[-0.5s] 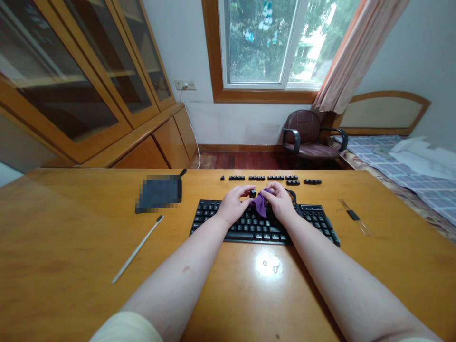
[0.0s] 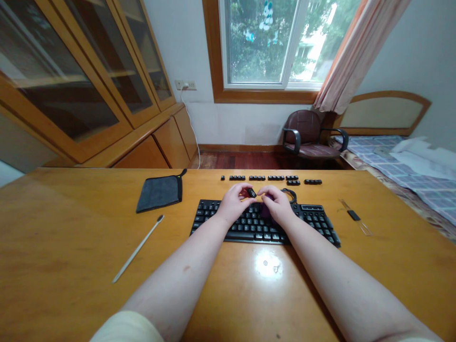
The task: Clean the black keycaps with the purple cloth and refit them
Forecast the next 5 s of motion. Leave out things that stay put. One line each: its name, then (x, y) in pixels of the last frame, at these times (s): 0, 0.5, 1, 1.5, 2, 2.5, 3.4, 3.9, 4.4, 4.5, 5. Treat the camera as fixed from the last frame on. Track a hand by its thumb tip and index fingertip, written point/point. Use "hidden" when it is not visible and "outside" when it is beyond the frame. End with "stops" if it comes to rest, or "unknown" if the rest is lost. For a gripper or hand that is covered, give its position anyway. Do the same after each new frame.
purple cloth: (266, 211) (267, 207) (267, 213) (274, 196) (299, 217) (298, 217) (295, 217) hidden hidden hidden hidden
black keyboard: (262, 222) (262, 222) (262, 222) (262, 222) (262, 222) (262, 222) (262, 222) (261, 222) (238, 222) stops
black keycap: (252, 193) (254, 196) (256, 194) (259, 191) (276, 207) (274, 208) (276, 212) hidden hidden hidden hidden
left hand: (255, 201)/(252, 189) (256, 203)/(256, 192) (256, 201)/(255, 190) (256, 200)/(256, 188) (253, 197)/(256, 194) (253, 197)/(256, 195) (253, 197)/(256, 196) (266, 218)/(268, 206) (257, 207)/(249, 207) (255, 205)/(248, 206) (255, 204)/(251, 203)
right hand: (263, 197)/(260, 197) (257, 198)/(257, 196) (260, 194)/(255, 194) (262, 195)/(259, 190) (278, 210)/(275, 208) (279, 210)/(273, 209) (276, 212)/(280, 207) (286, 193)/(296, 196) (291, 188)/(296, 191) (291, 187)/(296, 185) (289, 188)/(290, 181)

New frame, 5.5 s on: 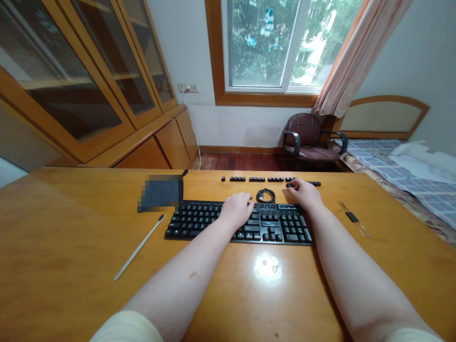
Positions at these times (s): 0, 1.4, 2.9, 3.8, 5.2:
black keycap: (288, 185) (254, 194) stops
left hand: (254, 203)/(252, 201) (253, 197)/(253, 190) (255, 200)/(255, 193) (254, 197)/(256, 189) (252, 198)/(253, 189)
right hand: (287, 188)/(289, 185) (264, 190)/(260, 186) (260, 197)/(256, 197) (261, 193)/(257, 188) (260, 196)/(255, 190)

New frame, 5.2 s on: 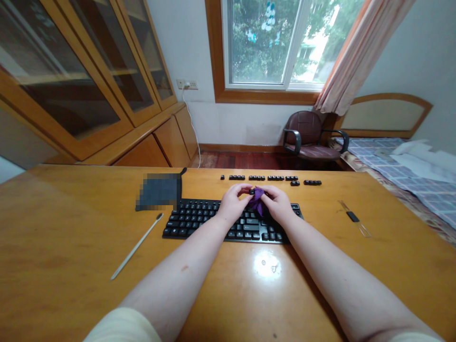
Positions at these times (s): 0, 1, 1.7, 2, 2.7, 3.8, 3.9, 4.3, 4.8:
purple cloth: (258, 200) (261, 206) (261, 207) (262, 207) stops
left hand: (251, 197)/(252, 188) (251, 204)/(257, 197) (252, 204)/(258, 195) (253, 202)/(257, 193) (251, 198)/(253, 191) stops
right hand: (259, 195)/(254, 189) (253, 202)/(256, 198) (255, 198)/(257, 197) stops

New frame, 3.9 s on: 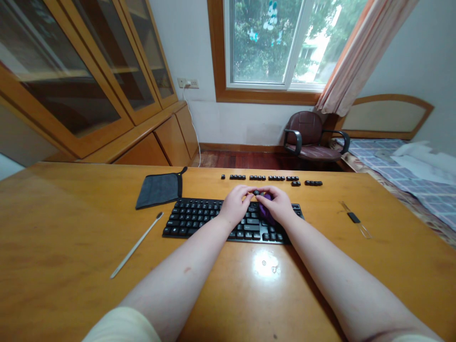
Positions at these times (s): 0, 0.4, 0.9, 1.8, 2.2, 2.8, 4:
purple cloth: (265, 207) (265, 207) (266, 207) (266, 208) (266, 210) (291, 207) hidden
black keycap: (256, 192) (256, 193) (256, 193) (255, 192) (256, 193) (271, 192) (263, 211)
right hand: (257, 197)/(257, 192) (257, 197)/(258, 192) (258, 196)/(260, 190) (258, 196)/(257, 190) (259, 195)/(258, 193) (272, 194)/(270, 190) (264, 212)/(265, 213)

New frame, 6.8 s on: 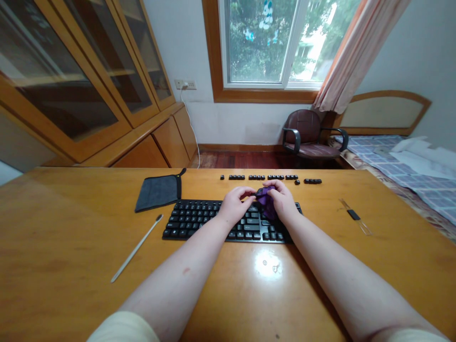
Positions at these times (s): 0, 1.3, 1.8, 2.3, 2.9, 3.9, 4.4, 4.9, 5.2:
purple cloth: (266, 201) (254, 206) (257, 203) (260, 202) (258, 204) (262, 205) (268, 206) (269, 206) (286, 209)
black keycap: (256, 196) hidden hidden (250, 190) hidden (256, 194) (252, 191) (256, 195) (269, 200)
left hand: (254, 197)/(255, 193) (252, 195)/(253, 191) (253, 195)/(253, 189) (253, 195)/(252, 188) (254, 198)/(253, 191) (255, 198)/(256, 192) (251, 195)/(251, 181) (253, 196)/(254, 182) (256, 202)/(263, 199)
right hand: (267, 190)/(266, 186) (256, 197)/(255, 193) (258, 194)/(260, 187) (262, 190)/(261, 187) (258, 195)/(256, 194) (262, 189)/(264, 188) (261, 195)/(257, 188) (259, 199)/(254, 194) (270, 203)/(269, 200)

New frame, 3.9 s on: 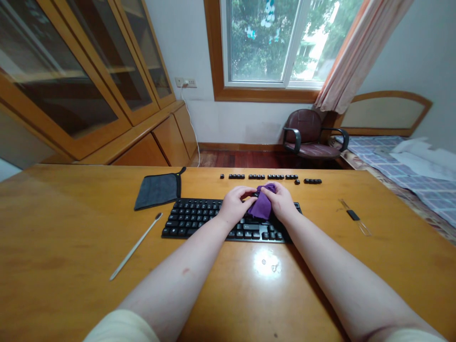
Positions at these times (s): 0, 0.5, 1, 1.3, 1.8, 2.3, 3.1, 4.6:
purple cloth: (262, 204) (267, 206) (269, 206) (286, 209) (275, 202) (274, 202) hidden (267, 196)
black keycap: (256, 194) (252, 191) (256, 195) (269, 200) (267, 207) (267, 208) hidden hidden
black keycap: (297, 181) (297, 181) (297, 181) (297, 181) (297, 181) (297, 181) (296, 182) (253, 193)
left hand: (255, 198)/(256, 191) (251, 194)/(251, 180) (252, 196)/(254, 182) (256, 201)/(263, 199) (256, 201)/(262, 201) (256, 201)/(262, 201) (255, 201)/(262, 201) (254, 198)/(256, 192)
right hand: (262, 189)/(264, 188) (261, 195)/(257, 188) (259, 198)/(254, 193) (270, 202)/(268, 200) (271, 209)/(268, 207) (269, 209)/(270, 209) (297, 183)/(296, 178) (255, 196)/(258, 195)

